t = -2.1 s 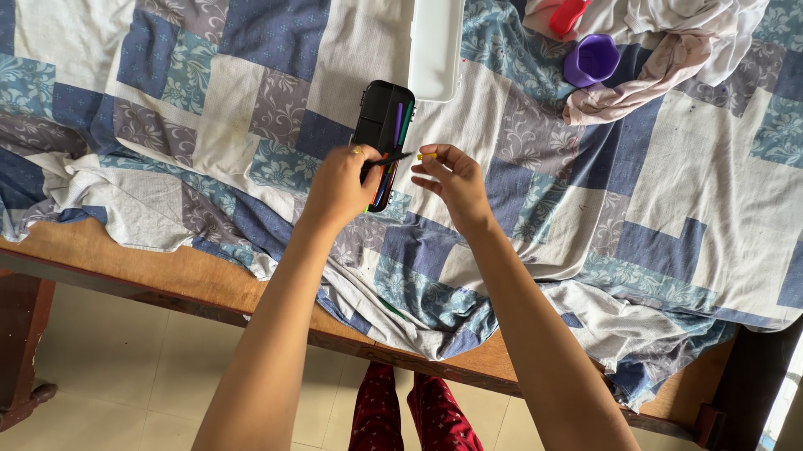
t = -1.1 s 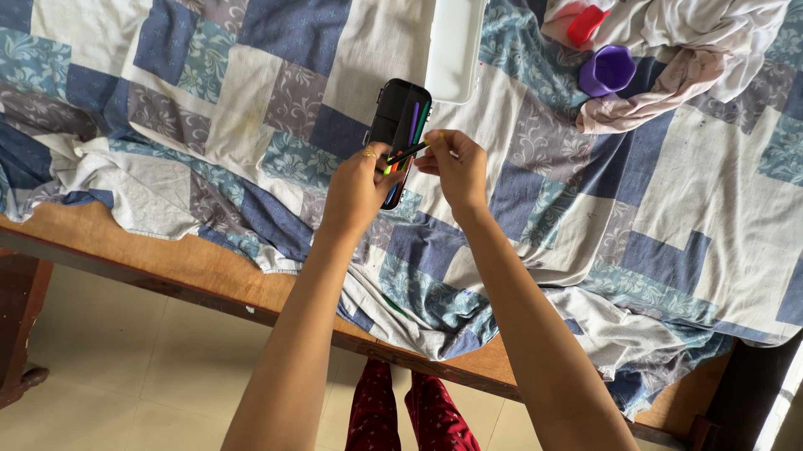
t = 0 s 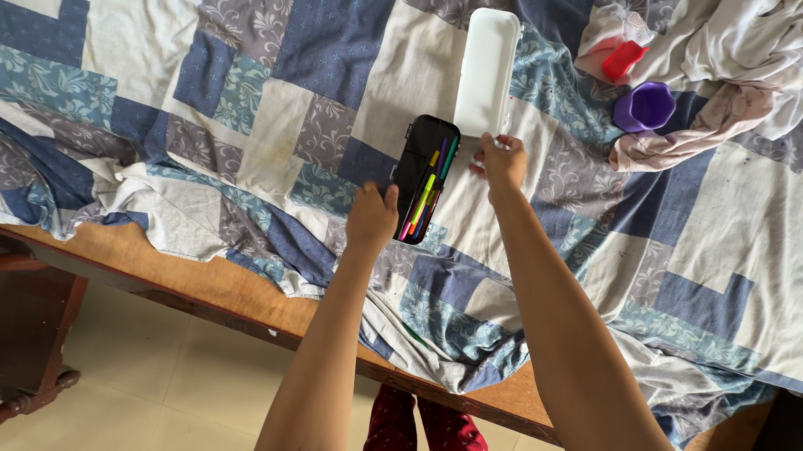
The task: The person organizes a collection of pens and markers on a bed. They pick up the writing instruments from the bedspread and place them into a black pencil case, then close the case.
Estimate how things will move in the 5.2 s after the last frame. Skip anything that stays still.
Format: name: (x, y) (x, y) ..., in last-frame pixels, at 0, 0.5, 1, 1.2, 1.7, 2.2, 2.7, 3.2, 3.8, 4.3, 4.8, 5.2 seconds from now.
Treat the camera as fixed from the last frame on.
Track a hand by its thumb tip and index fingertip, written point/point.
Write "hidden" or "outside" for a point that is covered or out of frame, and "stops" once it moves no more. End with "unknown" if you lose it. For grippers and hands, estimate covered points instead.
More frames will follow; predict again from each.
black pencil case tray: (423, 178) (403, 186) (368, 302) (382, 418) outside outside hidden hidden hidden hidden hidden hidden
white pencil case lid: (486, 73) (513, 109) (535, 317) outside outside outside hidden hidden hidden hidden hidden hidden
black pen with yellow cap: (428, 174) (407, 176) (370, 255) (378, 327) outside outside outside hidden hidden hidden hidden hidden
neon green marker: (423, 200) (409, 205) (375, 290) (383, 366) outside outside outside hidden hidden hidden hidden hidden
left hand: (395, 187)/(379, 189) (375, 201)/(376, 209) (349, 298)/(343, 296) (361, 380)/(352, 358) outside outside unknown
right hand: (485, 135)/(496, 138) (558, 132)/(553, 131) (554, 278)/(556, 258) (566, 345)/(557, 322) outside outside unknown

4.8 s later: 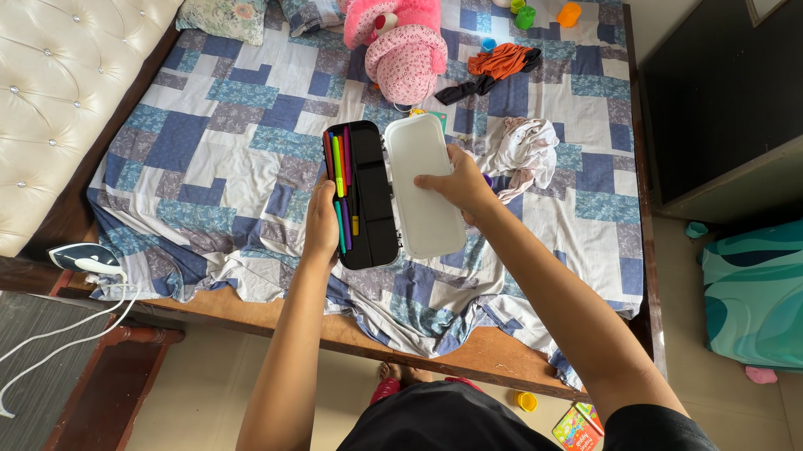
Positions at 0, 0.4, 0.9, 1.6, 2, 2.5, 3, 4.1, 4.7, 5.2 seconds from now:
black pencil case tray: (361, 194) (361, 196) (363, 201) (366, 204) (379, 203) (378, 196) (364, 205) (366, 214) stops
white pencil case lid: (424, 187) (423, 188) (421, 188) (420, 185) (410, 170) (407, 188) (438, 179) (424, 203) stops
black pen with yellow cap: (353, 208) (353, 209) (354, 211) (360, 216) (381, 212) (374, 210) (356, 225) (357, 234) (363, 232) (365, 232)
neon green marker: (338, 165) (338, 168) (340, 173) (342, 180) (356, 183) (352, 180) (341, 191) (343, 199) (348, 198) (351, 198)
left hand: (328, 183)/(344, 165) (329, 185)/(344, 168) (332, 185)/(351, 179) (335, 193)/(339, 176) (350, 194)/(349, 178) (345, 193)/(349, 182) (332, 190)/(329, 188) (334, 197)/(349, 195) stops
right hand: (417, 180)/(428, 156) (416, 184)/(429, 158) (416, 185)/(431, 155) (417, 183)/(438, 140) (401, 184)/(419, 147) (413, 192)/(407, 177) (432, 190)/(449, 167) (419, 215)/(410, 182) (421, 212)/(413, 180) (420, 212)/(415, 178)

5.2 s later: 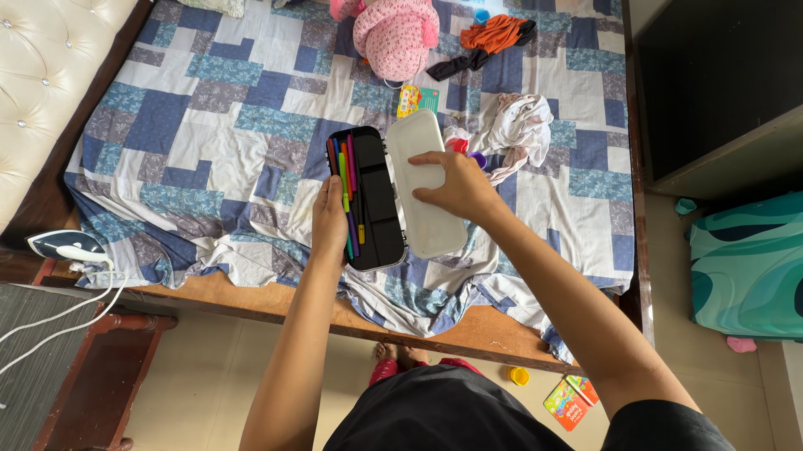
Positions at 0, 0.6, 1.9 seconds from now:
black pencil case tray: (366, 198) (353, 181) (360, 168)
white pencil case lid: (425, 184) (405, 161) (373, 151)
black pen with yellow cap: (359, 217) (347, 201) hidden
neon green marker: (344, 180) (328, 167) hidden
left hand: (333, 179)/(343, 175) (319, 167)/(322, 166) (334, 157)/(342, 150)
right hand: (417, 196)/(412, 160) (405, 209)/(416, 143) (382, 211)/(388, 149)

